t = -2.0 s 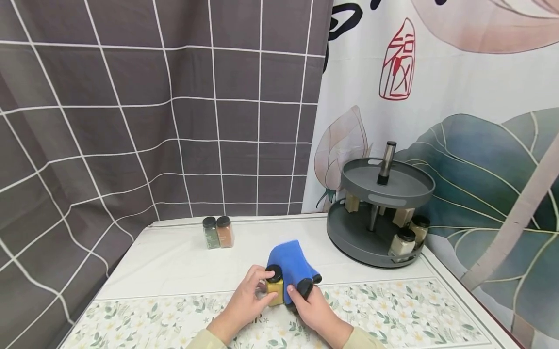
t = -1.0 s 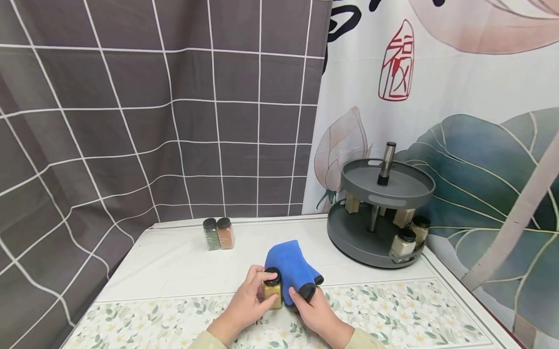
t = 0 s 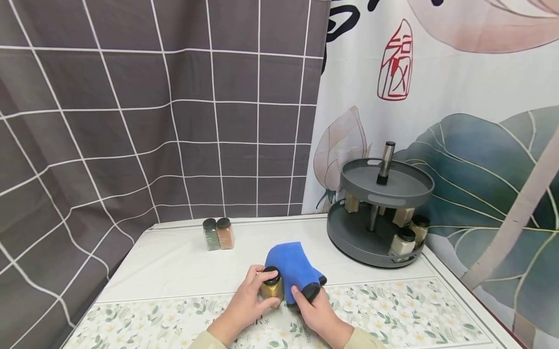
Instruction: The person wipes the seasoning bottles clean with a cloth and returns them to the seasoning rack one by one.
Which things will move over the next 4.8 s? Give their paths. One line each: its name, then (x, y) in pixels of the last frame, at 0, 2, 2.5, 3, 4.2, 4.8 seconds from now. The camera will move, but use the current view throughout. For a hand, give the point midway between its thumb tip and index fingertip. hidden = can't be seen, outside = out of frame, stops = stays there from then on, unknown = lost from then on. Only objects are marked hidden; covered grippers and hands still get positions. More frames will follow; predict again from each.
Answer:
yellow seasoning bottle: (273, 286) (258, 265) (265, 293) (266, 301) (272, 282) (331, 231)
blue cloth with black trim: (295, 270) hidden hidden (284, 273) (281, 295) (281, 295)
left hand: (282, 288) (266, 263) (274, 276) (277, 290) (278, 278) (266, 268)

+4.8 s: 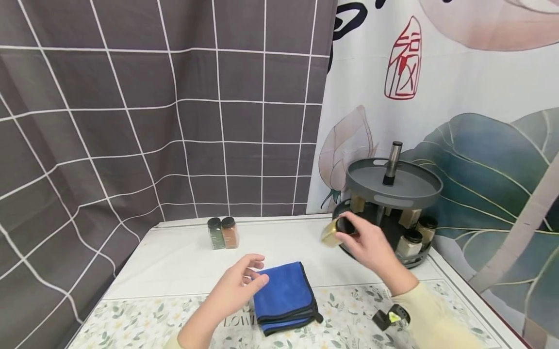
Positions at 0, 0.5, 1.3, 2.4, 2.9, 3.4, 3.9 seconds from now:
yellow seasoning bottle: (336, 232) (373, 237) (377, 241) (408, 243) stops
green herb seasoning bottle: (216, 233) (216, 233) (216, 233) (216, 233) (217, 233) (212, 239) (258, 263)
left hand: (271, 269) (264, 278) (263, 281) (222, 236) (217, 227) (210, 230) (258, 253)
right hand: (341, 228) (375, 226) (376, 232) (408, 236) (352, 260) (282, 310) unknown

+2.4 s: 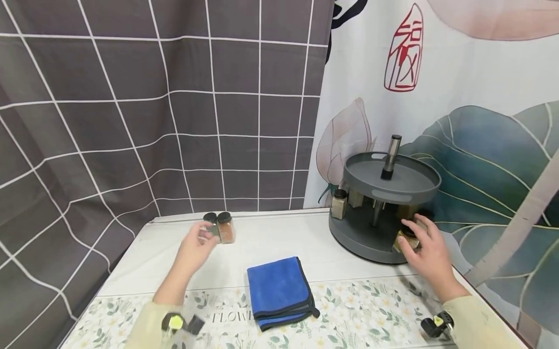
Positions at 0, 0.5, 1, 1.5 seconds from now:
green herb seasoning bottle: (211, 226) (213, 228) (208, 234) (255, 259)
left hand: (217, 232) (213, 222) (206, 225) (254, 249)
right hand: (405, 231) (349, 256) (278, 305) unknown

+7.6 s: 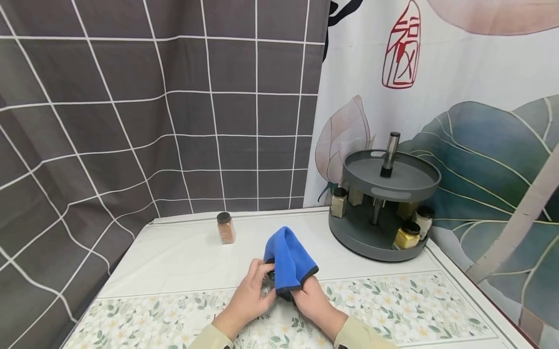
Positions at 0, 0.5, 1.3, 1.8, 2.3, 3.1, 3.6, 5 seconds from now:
green herb seasoning bottle: (272, 277) (270, 269) (263, 269) (275, 289) (261, 259) (275, 259) (355, 217) (392, 236)
blue cloth with black trim: (295, 262) (295, 262) (290, 262) hidden hidden (284, 292) stops
left hand: (281, 278) (271, 270) (266, 256) (280, 274) (261, 249) (276, 262) (254, 249) (236, 244)

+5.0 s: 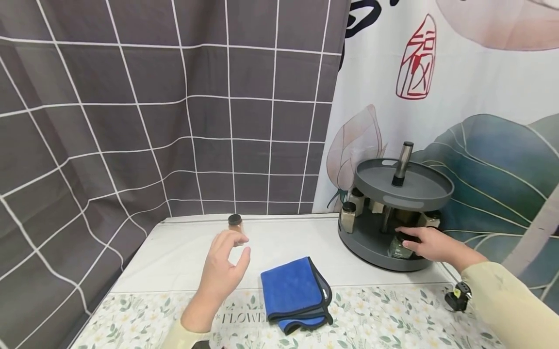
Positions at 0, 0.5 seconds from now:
left hand: (249, 246) (230, 222)

